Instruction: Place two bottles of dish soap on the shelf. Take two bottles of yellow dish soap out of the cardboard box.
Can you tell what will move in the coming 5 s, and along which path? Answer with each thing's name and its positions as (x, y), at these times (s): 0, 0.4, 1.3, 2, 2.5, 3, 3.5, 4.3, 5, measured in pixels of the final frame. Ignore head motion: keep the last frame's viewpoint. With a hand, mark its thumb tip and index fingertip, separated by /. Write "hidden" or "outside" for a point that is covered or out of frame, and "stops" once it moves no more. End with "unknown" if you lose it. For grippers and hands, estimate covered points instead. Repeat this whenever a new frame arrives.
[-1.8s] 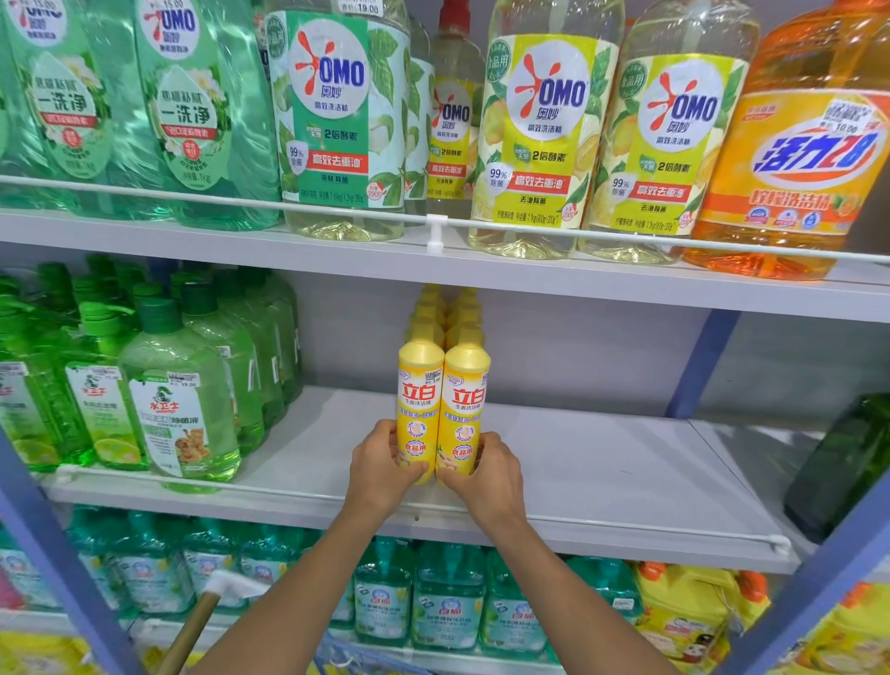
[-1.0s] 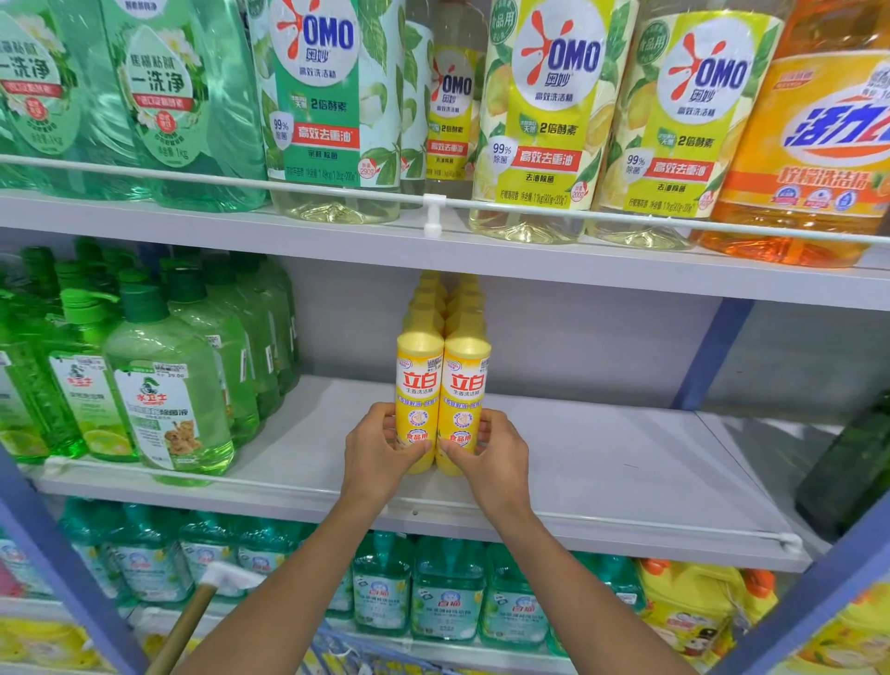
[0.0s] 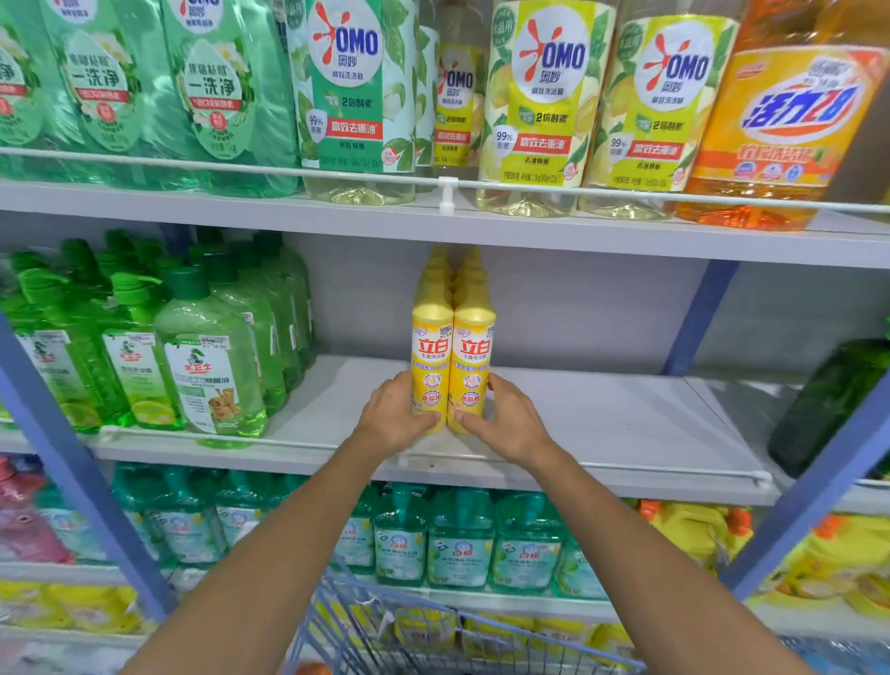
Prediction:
yellow dish soap bottle: hidden hidden outside outside outside outside outside (408, 674) (440, 379)
yellow dish soap bottle: hidden hidden outside outside outside outside outside (526, 665) (500, 404)
left hand: (439, 417)/(421, 384) (428, 510)/(409, 444) outside outside outside outside outside (440, 615)/(412, 560) (455, 331)/(436, 297)
right hand: (456, 416)/(469, 387) (447, 501)/(474, 437) outside/(510, 665) outside outside outside outside (508, 615)/(525, 573) (478, 347)/(492, 312)

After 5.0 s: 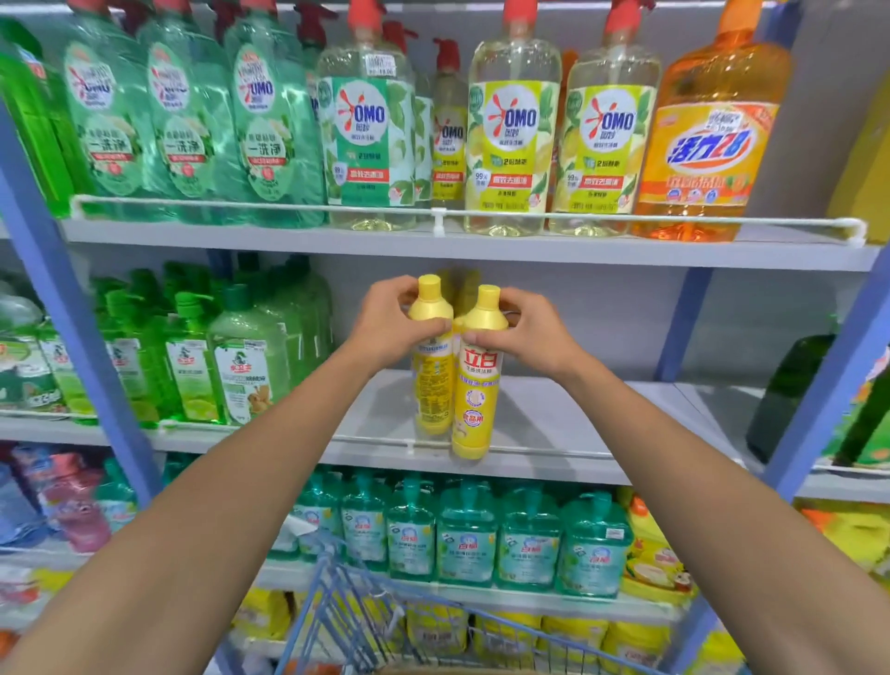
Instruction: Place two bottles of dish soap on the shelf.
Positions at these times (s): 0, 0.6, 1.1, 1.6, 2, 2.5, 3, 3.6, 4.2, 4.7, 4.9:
yellow dish soap bottle: (432, 358) (421, 372) (418, 372) (423, 375) (427, 374) stops
left hand: (447, 327)/(433, 302) (446, 342)/(428, 324) (429, 350)/(415, 325) (438, 368)/(419, 346) (444, 380)/(422, 358) (444, 400)/(424, 368) (447, 409)/(426, 381) (444, 410)/(422, 384) stops
right hand: (466, 340)/(479, 313) (453, 357)/(463, 328) (454, 354)/(468, 326) (458, 352)/(480, 326) (455, 373)/(479, 353) (455, 406)/(476, 373) (454, 420)/(474, 388) (456, 416)/(473, 385) (457, 405)/(476, 380) stops

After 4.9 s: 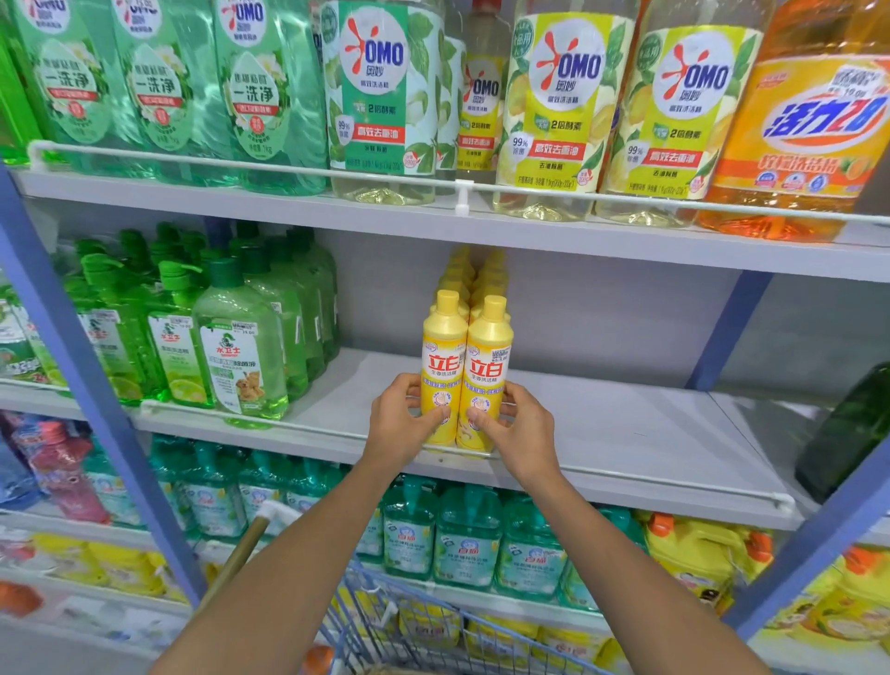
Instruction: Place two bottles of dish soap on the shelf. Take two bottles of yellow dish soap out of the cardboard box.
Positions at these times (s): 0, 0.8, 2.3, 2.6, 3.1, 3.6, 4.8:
yellow dish soap bottle: hidden outside outside outside outside outside (599, 380)
yellow dish soap bottle: hidden outside outside outside outside outside (644, 386)
left hand: (450, 410)/(429, 385) (430, 649)/(413, 547) outside outside outside outside/(510, 640) (589, 378)/(571, 337)
right hand: (469, 413)/(490, 387) (456, 623)/(496, 529) outside outside outside outside/(571, 648) (607, 367)/(624, 333)

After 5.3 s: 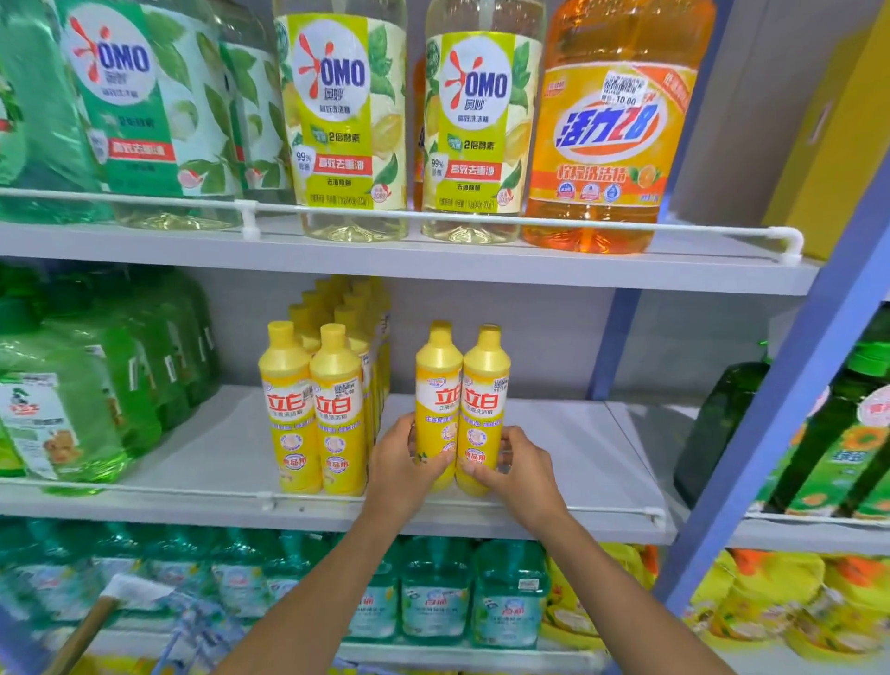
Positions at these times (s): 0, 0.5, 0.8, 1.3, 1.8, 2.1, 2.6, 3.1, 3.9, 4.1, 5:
yellow dish soap bottle: (437, 405) (439, 392) (440, 366) (435, 346) stops
yellow dish soap bottle: (481, 409) (481, 397) (477, 371) (469, 349) stops
left hand: (455, 453)/(434, 418) (456, 447)/(433, 418) (460, 415)/(434, 399) (448, 396)/(429, 391) (446, 399)/(427, 385) (447, 398)/(427, 383) (448, 394)/(428, 380) (447, 394)/(427, 381) (457, 475)/(437, 426) (443, 551)/(416, 485) outside
right hand: (466, 466)/(487, 439) (458, 458)/(486, 431) (455, 428)/(479, 409) (449, 407)/(471, 392) (451, 398)/(467, 384) (452, 396)/(467, 381) (452, 396)/(466, 381) (452, 398)/(466, 383) (458, 468)/(480, 420) (447, 540)/(475, 470) outside

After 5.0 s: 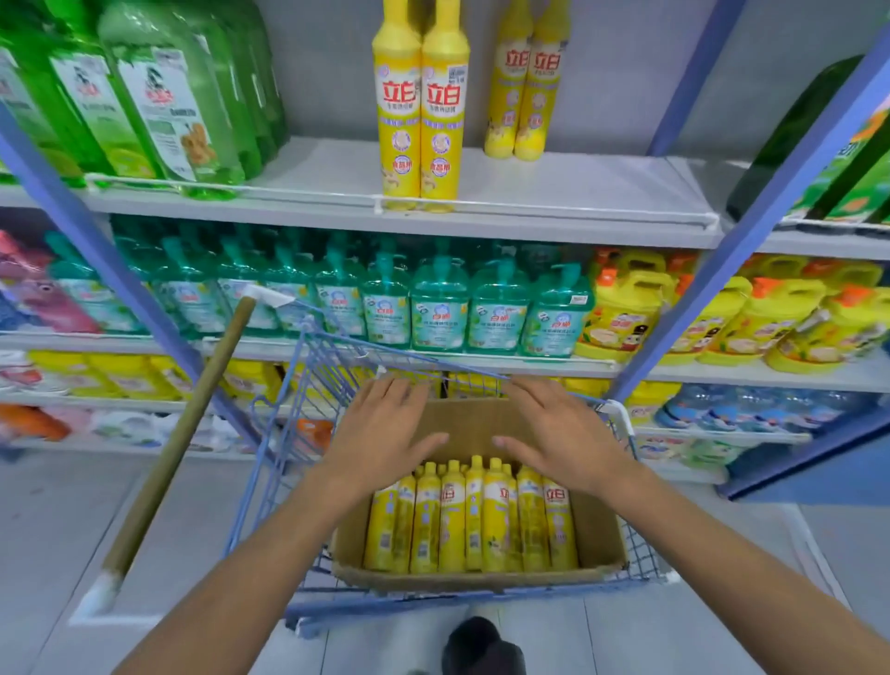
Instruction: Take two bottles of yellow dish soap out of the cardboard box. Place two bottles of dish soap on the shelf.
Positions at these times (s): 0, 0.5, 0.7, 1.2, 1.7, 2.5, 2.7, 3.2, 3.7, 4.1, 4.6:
yellow dish soap bottle: (380, 525) (380, 525) (380, 525) (384, 524) (394, 521) (408, 491) (430, 442) (488, 270) (568, 71) (548, 88) (531, 110)
yellow dish soap bottle: (495, 518) (495, 518) (495, 518) (494, 517) (494, 515) (488, 497) (486, 441) (534, 269) (626, 79) (597, 82) (575, 112)
left hand: (446, 433)/(423, 389) (422, 465)/(403, 444) (413, 466)/(394, 451) (402, 481)/(389, 461) (419, 486)/(407, 480) (429, 477)/(417, 455) (442, 436)/(434, 410) (505, 265)/(493, 225) (586, 47)/(558, 7) (564, 70)/(534, 37) (532, 167)/(522, 128)
right hand: (495, 436)/(505, 383) (492, 460)/(501, 432) (489, 469)/(500, 448) (482, 490)/(501, 467) (482, 490)/(502, 469) (476, 487)/(494, 474) (481, 438)/(495, 425) (523, 259)/(543, 233) (598, 49)/(622, 14) (569, 54)/(586, 38) (553, 169)/(568, 129)

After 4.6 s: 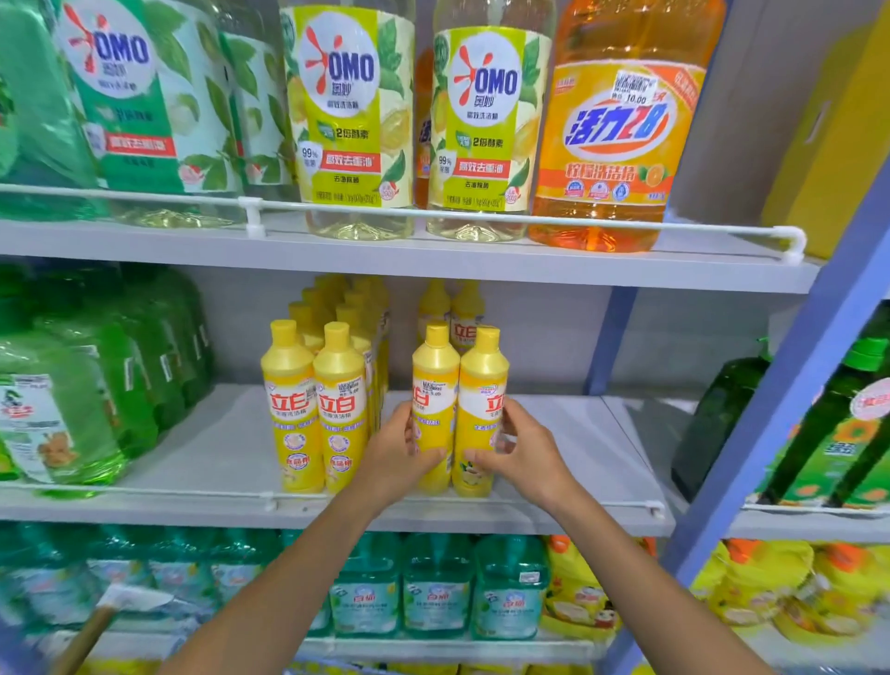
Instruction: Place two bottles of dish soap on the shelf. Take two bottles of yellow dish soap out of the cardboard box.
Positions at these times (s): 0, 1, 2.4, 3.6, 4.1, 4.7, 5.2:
yellow dish soap bottle: (434, 408) (433, 374) (433, 350) (428, 358) (428, 358) hidden hidden
yellow dish soap bottle: (480, 412) (472, 375) (469, 351) (465, 361) (465, 361) hidden hidden
left hand: (446, 453)/(434, 409) (453, 436)/(423, 412) (446, 408)/(423, 387) (445, 526)/(413, 472) outside outside outside
right hand: (468, 458)/(483, 409) (452, 439)/(476, 418) (450, 401)/(473, 385) (458, 526)/(487, 455) outside outside outside

